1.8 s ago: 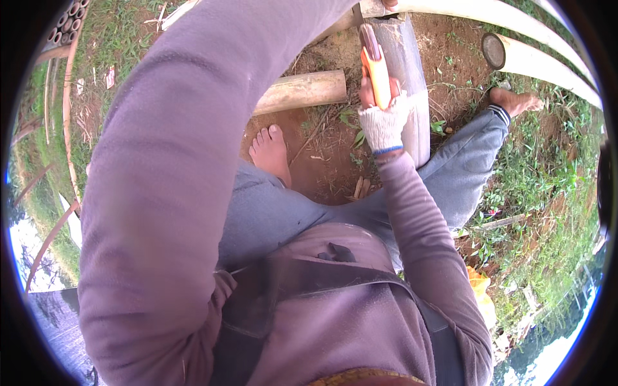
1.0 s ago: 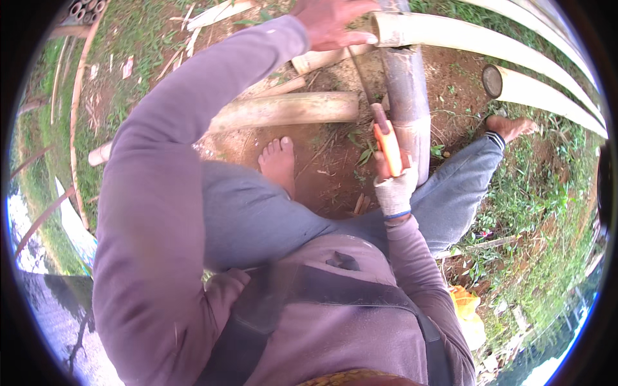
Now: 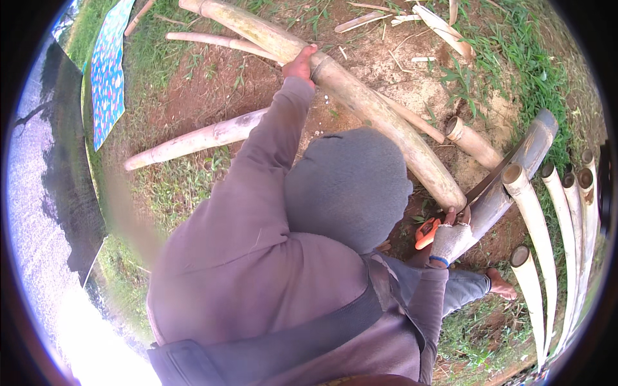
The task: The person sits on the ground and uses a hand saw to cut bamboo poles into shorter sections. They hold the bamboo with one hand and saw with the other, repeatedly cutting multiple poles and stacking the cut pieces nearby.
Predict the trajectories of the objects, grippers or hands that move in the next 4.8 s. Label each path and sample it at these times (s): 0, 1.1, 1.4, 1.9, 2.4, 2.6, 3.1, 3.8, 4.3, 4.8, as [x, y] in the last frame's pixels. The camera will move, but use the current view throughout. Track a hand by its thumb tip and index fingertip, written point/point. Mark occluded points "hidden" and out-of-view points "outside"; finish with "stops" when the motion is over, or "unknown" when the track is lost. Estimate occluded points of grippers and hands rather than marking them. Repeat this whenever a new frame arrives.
hand saw with orange handle: [464, 205] [488, 139] [478, 151] [442, 169] [514, 296] [472, 330] [438, 304] [450, 311] stops
short thick bamboo section: [338, 83] [204, 193] [202, 190] [128, 240] stops
long pale bamboo pole: [541, 236] [541, 236] [541, 236] [541, 236] [541, 236] [545, 276] [548, 265] [542, 256] [500, 178] [496, 140]
thin bamboo measuring strip: [270, 54] [270, 54] [270, 54] [270, 54] [270, 54] [270, 54] [270, 54] [270, 54] [270, 54] [327, 72]
left hand: [312, 45]/[305, 49] [231, 151]/[216, 182] [223, 150]/[219, 176] [243, 100]/[219, 94] [457, 113]/[475, 96] [487, 153]/[515, 144] [509, 197]/[537, 184] [489, 173]/[517, 154] [249, 13]/outside [355, 90]/[357, 65]
right hand: [454, 208]/[467, 205] [425, 219]/[432, 210] [422, 216]/[430, 210] [389, 210]/[403, 207] [444, 286]/[453, 292] [445, 310]/[440, 315] [429, 303]/[422, 298] [446, 295]/[447, 299] [532, 217]/[523, 189] [442, 114]/[441, 115]

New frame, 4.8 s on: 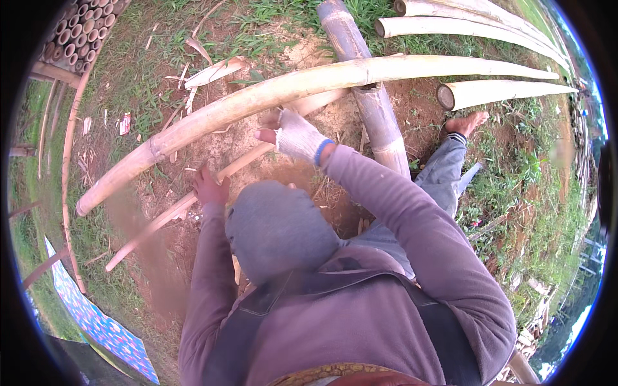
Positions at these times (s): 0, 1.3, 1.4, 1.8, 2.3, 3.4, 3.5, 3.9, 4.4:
hand saw with orange handle: [465, 183] [465, 183] [465, 183] [465, 183] [465, 183] [448, 197] [448, 197] [502, 188] [410, 100]
long pale bamboo pole: [333, 76] [333, 76] [333, 76] [333, 76] [333, 76] [365, 68] [371, 68] [382, 70] [364, 71]
thin bamboo measuring strip: [193, 198] [169, 152] [168, 152] [186, 138] [202, 125] [216, 129] [225, 117] [230, 122] [224, 115]
left hand: [223, 177]/[206, 163] [272, 126]/[263, 116] [270, 124]/[262, 113] [269, 117]/[261, 101] [302, 106]/[303, 65] [317, 93]/[317, 64] [317, 93]/[318, 64] [323, 94]/[324, 63] [325, 94]/[324, 65]
right hand: [257, 131]/[265, 126] [341, 103]/[339, 85] [339, 101]/[337, 84] [336, 94]/[336, 77] [325, 82]/[328, 63] [427, 219]/[428, 220] [431, 221]/[432, 222] [468, 216]/[475, 214] [406, 150]/[417, 134]

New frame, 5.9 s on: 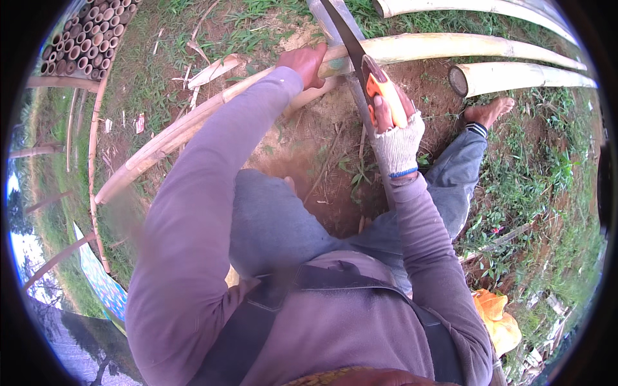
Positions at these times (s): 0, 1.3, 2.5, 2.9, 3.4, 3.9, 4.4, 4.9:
hand saw with orange handle: [360, 61] [353, 68] [296, 88] [316, 138] [310, 127] [354, 146] [356, 145] [351, 157]
long pale bamboo pole: [352, 56] [347, 59] [321, 66] [312, 69] [314, 66] [327, 64] [330, 64] [324, 66]
thin bamboo measuring strip: [203, 118] [186, 193] [190, 213] stops
left hand: [322, 83]/[318, 53] [294, 169]/[291, 153] [252, 109]/[246, 82] [252, 109]/[245, 84] [253, 105]/[246, 81] [223, 128]/[210, 99] [231, 146]/[216, 125] [231, 136]/[217, 111]
right hand: [376, 104]/[386, 89] [370, 115]/[380, 98] [349, 119]/[360, 97] [369, 187]/[385, 160] [365, 165]/[381, 140] [373, 200]/[386, 175] [372, 200]/[386, 174] [382, 195]/[393, 169]

